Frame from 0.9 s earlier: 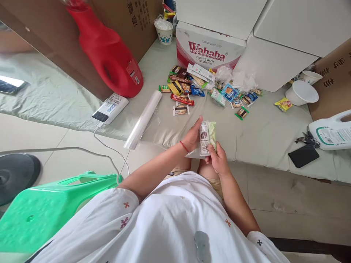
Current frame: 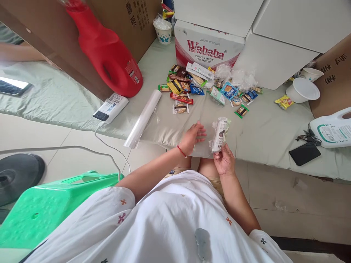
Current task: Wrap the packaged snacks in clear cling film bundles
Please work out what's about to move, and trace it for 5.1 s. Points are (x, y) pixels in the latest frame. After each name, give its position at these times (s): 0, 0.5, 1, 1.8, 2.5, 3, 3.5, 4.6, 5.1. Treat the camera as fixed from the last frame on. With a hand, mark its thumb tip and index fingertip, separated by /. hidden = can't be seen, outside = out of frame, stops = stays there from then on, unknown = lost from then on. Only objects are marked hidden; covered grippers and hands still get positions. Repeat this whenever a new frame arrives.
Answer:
white and green snack bundle in cling film: (220, 135) (210, 138) (210, 140) (210, 139) (228, 133) (257, 123) (299, 109) stops
left hand: (202, 121)/(206, 129) (213, 136)/(214, 138) (211, 137)/(213, 138) (207, 128)/(207, 139) (224, 133)/(222, 136) (242, 128)/(235, 125) (189, 131)/(188, 132) (189, 138)/(191, 137) (190, 139)/(191, 138)
right hand: (222, 143)/(220, 144) (229, 139)/(222, 142) (219, 134)/(216, 132) (218, 138)/(214, 146) (225, 136)/(228, 143) (261, 127)/(259, 135) (305, 107)/(301, 111) (291, 151)/(310, 162) (297, 151)/(317, 159)

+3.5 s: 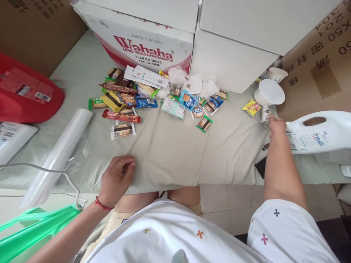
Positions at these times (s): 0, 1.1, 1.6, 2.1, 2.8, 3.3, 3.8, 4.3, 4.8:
black smartphone: (261, 167) (272, 164) (275, 162) (278, 161) (280, 167) stops
sheet of clear cling film: (177, 77) (177, 77) (177, 77) (177, 77) (177, 77) (177, 77) (170, 70) (183, 151) (178, 160)
small crumpled wad of cling film: hidden hidden hidden hidden hidden hidden (166, 71) (175, 157) (168, 166)
left hand: (132, 164)/(134, 163) (139, 169)/(141, 166) (140, 170)/(142, 167) (133, 164)/(136, 162) (152, 103)/(150, 102) (179, 77)/(175, 65) (171, 79)/(165, 82) (176, 155)/(174, 155) (168, 157)/(166, 160)
right hand: (270, 114)/(268, 117) (259, 162)/(277, 171) (265, 161)/(283, 166) (268, 164)/(279, 161) (211, 169)/(209, 163) (211, 169)/(209, 163) (211, 169)/(209, 163) (190, 158)/(194, 149) (189, 159)/(193, 154)

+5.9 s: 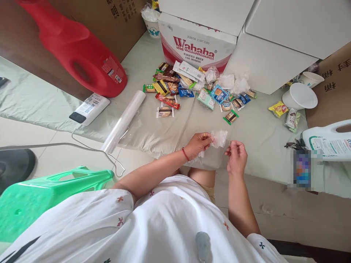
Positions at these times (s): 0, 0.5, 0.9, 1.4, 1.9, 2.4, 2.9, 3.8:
sheet of clear cling film: (219, 139) (218, 141) (216, 143) (220, 150) (214, 151) (224, 155) (230, 161) (223, 148)
small crumpled wad of cling film: (201, 153) (196, 149) (193, 157) hidden hidden hidden (200, 164) (187, 150)
left hand: (218, 138)/(215, 143) (204, 133)/(199, 134) (210, 139)/(204, 144) (209, 150)/(209, 147) (209, 140)/(205, 145) (218, 152)/(213, 151) (216, 143)/(211, 148) (198, 128)/(195, 135)
right hand: (231, 142)/(230, 143) (235, 146)/(235, 148) (233, 146)/(233, 147) (227, 145)/(227, 146) (230, 151)/(230, 151) (234, 149)/(233, 151) (244, 154)/(242, 156) unknown

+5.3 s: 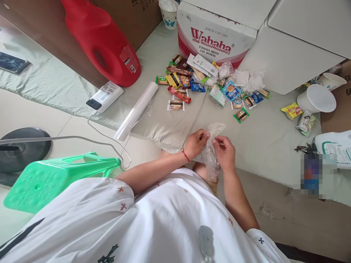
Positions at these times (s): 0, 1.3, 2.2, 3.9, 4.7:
sheet of clear cling film: (212, 150) (221, 142) (230, 143) (201, 140) (200, 137)
small crumpled wad of cling film: hidden (187, 135) (202, 124) (173, 120) (175, 121)
white snack packets with orange print: (202, 66) (202, 66) (202, 66) (201, 63) (226, 104)
left hand: (210, 133)/(208, 137) (207, 117)/(202, 118) (220, 115)/(214, 112) (195, 132)/(196, 123) (193, 132)/(196, 123)
right hand: (216, 140)/(216, 139) (205, 162)/(204, 153) (212, 161)/(205, 156) (212, 76)/(214, 72) (223, 106)/(227, 104)

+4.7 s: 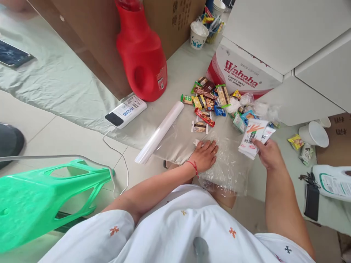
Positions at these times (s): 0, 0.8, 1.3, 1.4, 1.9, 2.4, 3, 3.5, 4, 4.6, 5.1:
sheet of clear cling film: (226, 165) (234, 170) (240, 166) (240, 165) (239, 169) (232, 173) (228, 158) (231, 162) (230, 171) (231, 165) (229, 163)
white snack packets with orange print: (254, 137) (232, 163) (232, 163) (232, 163) (232, 163) (232, 169) (228, 157) (231, 160) (229, 161) stops
left hand: (217, 157)/(218, 147) (219, 146)/(216, 134) (230, 135)/(228, 133) (241, 141)/(236, 140) (237, 154)/(237, 155) (231, 161)/(233, 162) (224, 143)/(223, 141) (230, 163)/(227, 165) (226, 159)/(228, 156) (226, 162)/(230, 160) (229, 164)/(230, 162)
right hand: (252, 139)/(252, 135) (199, 185)/(206, 167) (236, 180)/(232, 178) (239, 183)/(234, 181) (250, 178)/(251, 180) (237, 164)/(240, 167) (224, 172)/(222, 172) (222, 183)/(220, 174) (235, 187)/(235, 177) (232, 168)/(230, 167) (240, 171)/(237, 169)

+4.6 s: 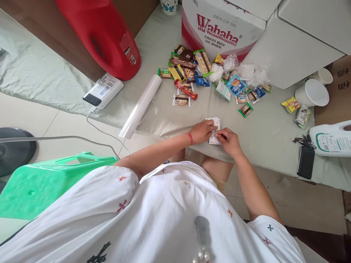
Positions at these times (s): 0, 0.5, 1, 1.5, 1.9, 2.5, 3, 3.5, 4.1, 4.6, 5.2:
sheet of clear cling film: (214, 132) (214, 132) (213, 124) (212, 126) (212, 127) (212, 127) (210, 134) (208, 142) (210, 136) (215, 139) (213, 137)
white snack packets with orange print: (214, 130) (214, 131) (213, 124) (212, 126) (212, 127) (212, 127) (210, 134) (208, 142) (210, 136) (215, 139) (213, 137)
left hand: (211, 132)/(217, 131) (215, 134)/(217, 133) (212, 140)/(217, 132) (210, 137)/(212, 124) (211, 132)/(213, 134) (215, 148)/(214, 132) (207, 140)/(212, 133) (211, 142)/(208, 141) (212, 130)/(207, 136) (212, 122)/(204, 136) (220, 128)/(214, 129)
right hand: (215, 135)/(215, 136) (223, 136)/(222, 136) (212, 146)/(214, 133) (213, 136)/(211, 127) (215, 132)/(212, 128) (219, 145)/(213, 129) (216, 141)/(214, 125) (210, 148)/(206, 140) (212, 138)/(205, 138) (217, 136)/(213, 135) (220, 137)/(214, 132)

